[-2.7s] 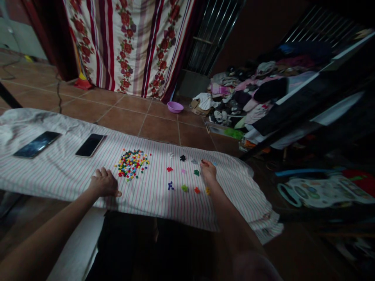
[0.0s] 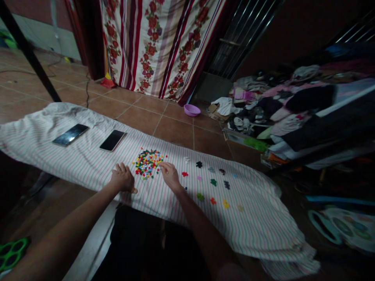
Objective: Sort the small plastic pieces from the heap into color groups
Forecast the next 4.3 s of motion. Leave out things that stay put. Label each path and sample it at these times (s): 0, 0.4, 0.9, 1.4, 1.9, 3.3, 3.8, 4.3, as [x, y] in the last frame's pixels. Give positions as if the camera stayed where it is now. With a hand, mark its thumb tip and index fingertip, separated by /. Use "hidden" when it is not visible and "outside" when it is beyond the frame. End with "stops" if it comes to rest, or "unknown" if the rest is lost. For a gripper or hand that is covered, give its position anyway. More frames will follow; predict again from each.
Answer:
small dark gray plastic piece: hidden hidden hidden [152, 161] [155, 163] [226, 184] [232, 187] hidden
right hand: [163, 168]/[156, 166] [154, 164]/[148, 161] [155, 164]/[151, 163] [153, 164]/[151, 163] [156, 165]/[153, 162] [227, 189]/[227, 184] [234, 190]/[231, 187] [235, 191]/[230, 187]

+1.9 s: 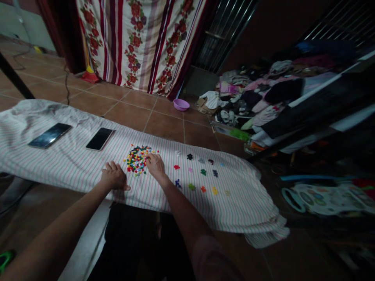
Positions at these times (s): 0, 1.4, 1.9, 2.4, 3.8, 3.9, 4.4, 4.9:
small dark gray plastic piece: [146, 158] [214, 173] [220, 175] hidden hidden hidden hidden hidden
right hand: [148, 160]/[144, 158] [216, 177]/[215, 173] [221, 177]/[219, 175] [222, 178]/[218, 175] [150, 153]/[145, 153] [147, 151]/[143, 150] [143, 148]/[141, 148] [142, 150]/[140, 150]

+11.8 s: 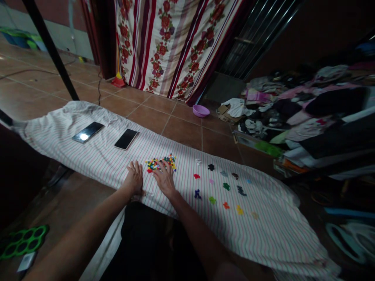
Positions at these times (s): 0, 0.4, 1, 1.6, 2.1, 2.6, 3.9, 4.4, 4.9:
small brown plastic piece: hidden hidden hidden [162, 163] [172, 170] [200, 175] [229, 173] hidden hidden
right hand: [153, 175]/[152, 174] [155, 168]/[153, 168] [151, 170]/[149, 169] [161, 164]/[159, 163] [174, 171]/[171, 169] [203, 176]/[202, 174] [227, 178]/[226, 171] [228, 176]/[227, 170] [177, 177]/[172, 174]

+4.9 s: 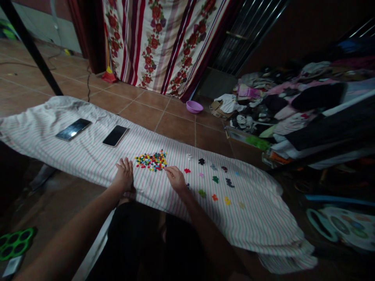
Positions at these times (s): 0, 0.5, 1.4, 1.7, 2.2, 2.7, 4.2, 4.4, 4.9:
small red plastic piece: hidden hidden [161, 170] [170, 167] [188, 168] [187, 169] hidden hidden hidden
small red plastic piece: hidden hidden hidden hidden hidden hidden [163, 168] [165, 170] [176, 170]
right hand: [167, 172]/[163, 170] [161, 173]/[156, 168] [162, 171]/[160, 171] [171, 171]/[167, 168] [190, 170]/[186, 167] [190, 172]/[184, 167] [165, 170]/[163, 169] [167, 173]/[164, 171] [179, 175]/[173, 171]

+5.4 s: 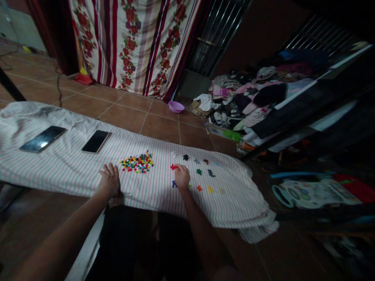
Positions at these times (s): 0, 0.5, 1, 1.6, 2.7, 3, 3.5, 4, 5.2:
left hand: [121, 193]/[115, 167] [120, 193]/[115, 167] [120, 193]/[115, 167] [119, 191]/[116, 167] [118, 188]/[116, 168] [130, 171]/[121, 161] [140, 163]/[137, 154] [140, 165]/[141, 153] [140, 169]/[138, 153]
right hand: [178, 169]/[174, 166] [178, 168]/[173, 165] [172, 168]/[170, 164] [173, 165]/[170, 162] [135, 167]/[142, 156] [137, 166]/[143, 156] [147, 163]/[146, 156] [146, 154]/[142, 150] [147, 160]/[143, 155]

